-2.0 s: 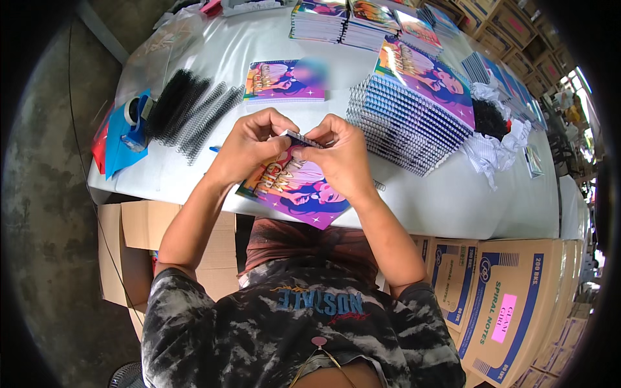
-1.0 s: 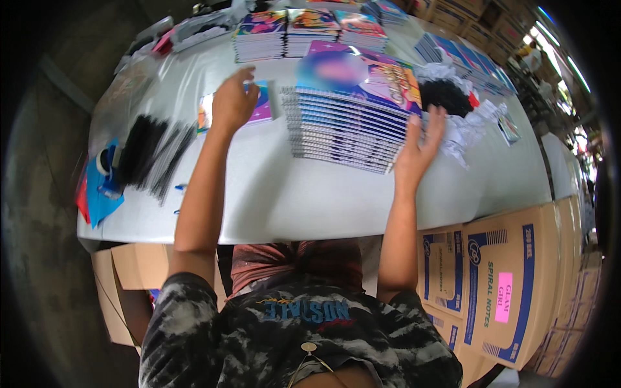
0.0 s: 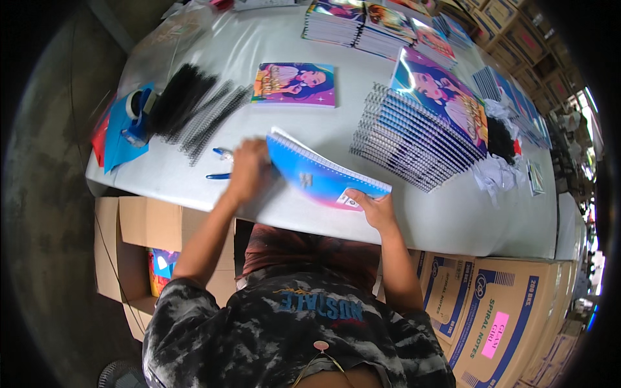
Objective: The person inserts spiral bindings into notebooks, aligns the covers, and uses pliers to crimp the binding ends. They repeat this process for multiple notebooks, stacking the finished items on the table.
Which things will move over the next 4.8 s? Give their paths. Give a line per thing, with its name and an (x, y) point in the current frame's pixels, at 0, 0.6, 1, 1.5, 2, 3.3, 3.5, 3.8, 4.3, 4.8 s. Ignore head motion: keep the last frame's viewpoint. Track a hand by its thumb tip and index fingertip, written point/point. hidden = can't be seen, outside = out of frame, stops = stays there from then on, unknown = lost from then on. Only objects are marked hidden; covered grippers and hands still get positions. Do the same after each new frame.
purple Glam Girl notebook: (325, 175) (331, 170) (330, 172) (331, 177) (328, 182) (321, 190) (316, 190) (311, 200) (305, 211) (310, 209)
black spiral binding coil: hidden (223, 127) (250, 149) (246, 148) (246, 142) (244, 140) (235, 132) (224, 145) (230, 158) (260, 167)
left hand: (261, 164)/(269, 144) (235, 113)/(244, 108) (271, 138)/(265, 143) (272, 145)/(277, 141) (267, 150)/(274, 128) (261, 164)/(275, 134) (292, 199)/(276, 147) (287, 213)/(264, 156) (282, 196)/(231, 131) (294, 206)/(235, 131)
right hand: (346, 192)/(344, 177) (359, 181)/(360, 166) (360, 187)/(358, 171) (361, 192)/(358, 177) (358, 196)/(355, 183) (354, 205)/(346, 190) (351, 210)/(344, 193) (335, 216)/(332, 198) (323, 220)/(322, 204) (333, 214)/(324, 200)

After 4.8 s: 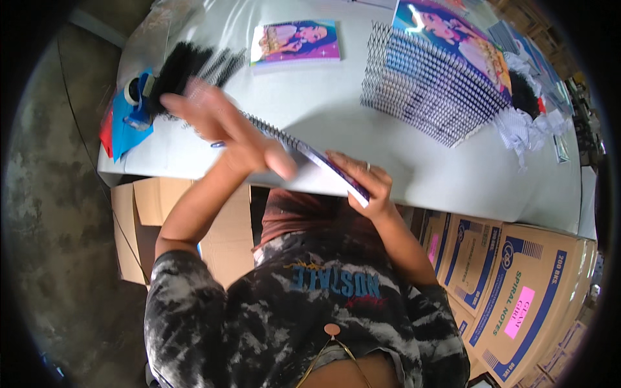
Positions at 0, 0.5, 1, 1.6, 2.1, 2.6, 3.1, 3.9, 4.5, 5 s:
purple Glam Girl notebook: (320, 167) (326, 156) (309, 141) (300, 144) (255, 151) (266, 136) (302, 169) (476, 10) (454, 36) (454, 36)
purple Glam Girl notebook: (296, 42) (296, 42) (296, 42) (296, 42) (296, 42) (296, 42) (296, 42) (296, 42) (296, 42) (271, 46)
black spiral binding coil: (254, 122) (274, 114) (283, 117) (286, 129) (247, 142) (273, 123) (326, 125) hidden hidden hidden
left hand: (299, 163)/(220, 87) (337, 154)/(297, 91) (335, 202)/(325, 138) (336, 229)/(332, 162) (320, 190)/(247, 104) (324, 227)/(303, 169) (281, 125)/(286, 119) outside (333, 5)/(319, 3) (228, 63)/(240, 59)
right hand: (346, 172)/(335, 156) (338, 163)/(336, 140) (332, 164)/(329, 139) (318, 168)/(320, 139) (288, 171)/(281, 144) (293, 165)/(296, 127) (302, 130)/(302, 120) (547, 113)/(534, 87) (501, 80)/(503, 87) (361, 105)/(360, 88)

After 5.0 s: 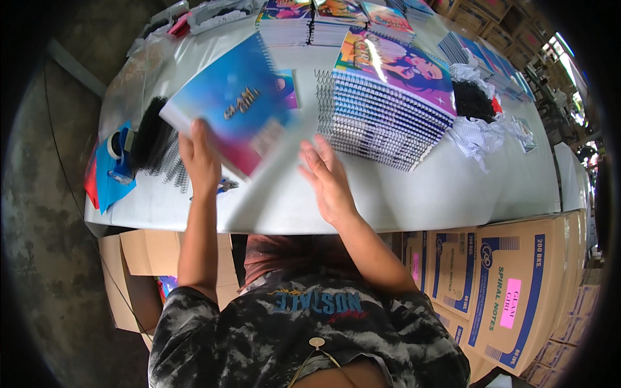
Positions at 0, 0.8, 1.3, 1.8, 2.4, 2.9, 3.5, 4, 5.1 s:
purple Glam Girl notebook: (233, 105) (301, 165) (303, 161) (302, 160) (302, 170) (299, 176) (282, 198) (281, 208) (292, 199)
black spiral binding coil: hidden hidden (219, 159) (210, 162) (216, 148) (210, 148) (196, 165) (212, 175) (239, 175)
left hand: (197, 124)/(207, 119) (175, 122)/(171, 122) (235, 140)/(236, 151) (230, 119)/(225, 145) (245, 141)/(245, 123) (246, 147)/(250, 114) (236, 167)/(180, 122) (268, 205)/(208, 173) (298, 183)/(262, 135)
right hand: (315, 152)/(314, 135) (331, 174)/(327, 160) (333, 167)/(330, 152) (331, 170)/(326, 156) (330, 177)/(323, 163) (329, 185)/(320, 171) (313, 201)/(303, 190) (303, 212)/(299, 199) (306, 201)/(300, 183)

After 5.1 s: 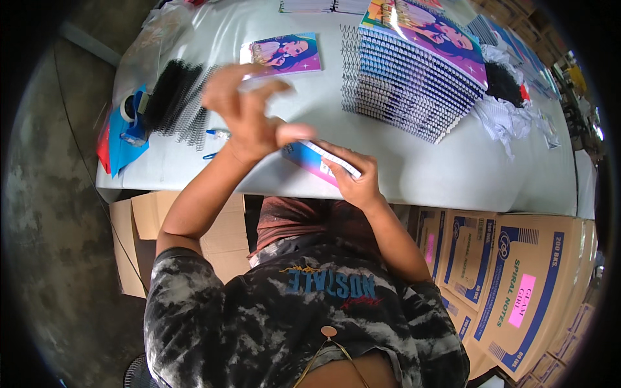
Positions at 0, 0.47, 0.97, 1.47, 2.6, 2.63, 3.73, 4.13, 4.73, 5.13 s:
purple Glam Girl notebook: (310, 157) (286, 149) (287, 157) (284, 152) (270, 180) (276, 181) (429, 36) stops
purple Glam Girl notebook: (281, 55) (281, 55) (281, 55) (281, 55) (281, 55) (281, 55) (281, 55) (281, 55) (291, 131) (324, 139)
black spiral binding coil: (254, 124) (261, 127) (260, 132) (256, 130) (263, 132) (267, 132) hidden hidden hidden hidden
left hand: (318, 137)/(281, 85) (315, 209)/(293, 139) (328, 191)/(289, 121) (326, 203)/(304, 126) (237, 144)/(242, 133) (237, 142)/(244, 133) (368, 18)/(357, 15) (291, 75)/(290, 62) (226, 144)/(220, 121) (218, 97)/(212, 90)
right hand: (325, 161)/(320, 140) (317, 167)/(308, 144) (306, 170)/(300, 144) (303, 166)/(298, 139) (254, 156)/(245, 119) (255, 150)/(250, 122) (475, 76)/(486, 70) (472, 111)/(501, 110) (342, 123)/(339, 108) (351, 149)/(351, 144)

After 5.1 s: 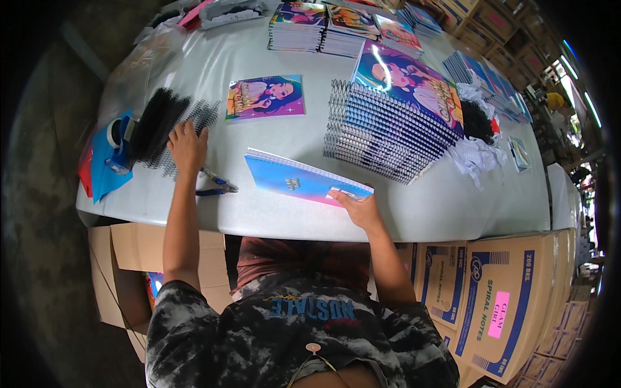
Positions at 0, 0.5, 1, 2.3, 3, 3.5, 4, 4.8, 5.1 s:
purple Glam Girl notebook: (306, 180) (303, 179) (315, 170) (296, 193) (292, 205) (296, 208) (288, 196) (278, 211) (269, 212)
black spiral binding coil: hidden (184, 143) (233, 154) (227, 155) (207, 160) (229, 166) (253, 165) (231, 174) (254, 189)
left hand: (206, 132)/(200, 124) (191, 120)/(187, 114) (254, 142)/(250, 147) (246, 170)/(249, 152) (263, 204)/(226, 155) (275, 237)/(254, 185) (296, 236)/(284, 177) (277, 214)/(275, 185) (285, 230)/(256, 174)
right hand: (333, 193)/(333, 188) (334, 188)/(331, 170) (342, 181)/(340, 166) (332, 208)/(322, 188) (318, 211)/(313, 198) (319, 210)/(312, 197) (316, 211)/(311, 195) (295, 224)/(290, 200) (285, 221)/(282, 197)

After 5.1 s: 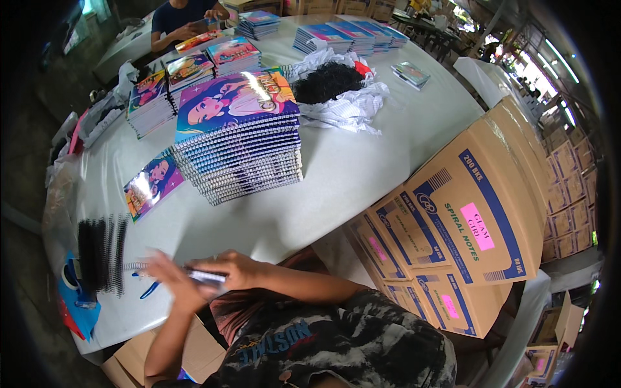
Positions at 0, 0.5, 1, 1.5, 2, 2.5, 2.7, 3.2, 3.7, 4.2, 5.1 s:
purple Glam Girl notebook: (194, 278) (184, 276) (168, 260) (187, 279) (171, 208) (240, 92) (236, 95) stops
unbound Glam Girl cover and pages: (152, 184) (152, 184) (152, 184) (152, 184) (152, 184) (152, 184) (152, 184) (152, 181) (144, 159) (155, 184) (154, 182)
black spiral binding coil: (165, 270) (175, 276) (168, 255) (175, 241) hidden hidden hidden hidden hidden hidden hidden
left hand: (210, 287)/(158, 258) (209, 288)/(154, 260) (239, 299)/(190, 270) (152, 256)/(154, 247) (126, 194)/(124, 179) (178, 109)/(181, 117) (171, 117)/(178, 134) (164, 149)/(142, 142) (140, 131)/(129, 114) (153, 173)/(148, 167) (184, 187)/(161, 174)
right hand: (210, 279)/(191, 263) (208, 286)/(189, 268) (195, 281)/(178, 252) (164, 252)/(166, 243) (216, 145)/(239, 98) (292, 90)/(296, 82) (289, 91)/(298, 83) (295, 94)/(295, 87) (162, 221)/(157, 190) (165, 225)/(164, 197) (181, 217)/(176, 203)

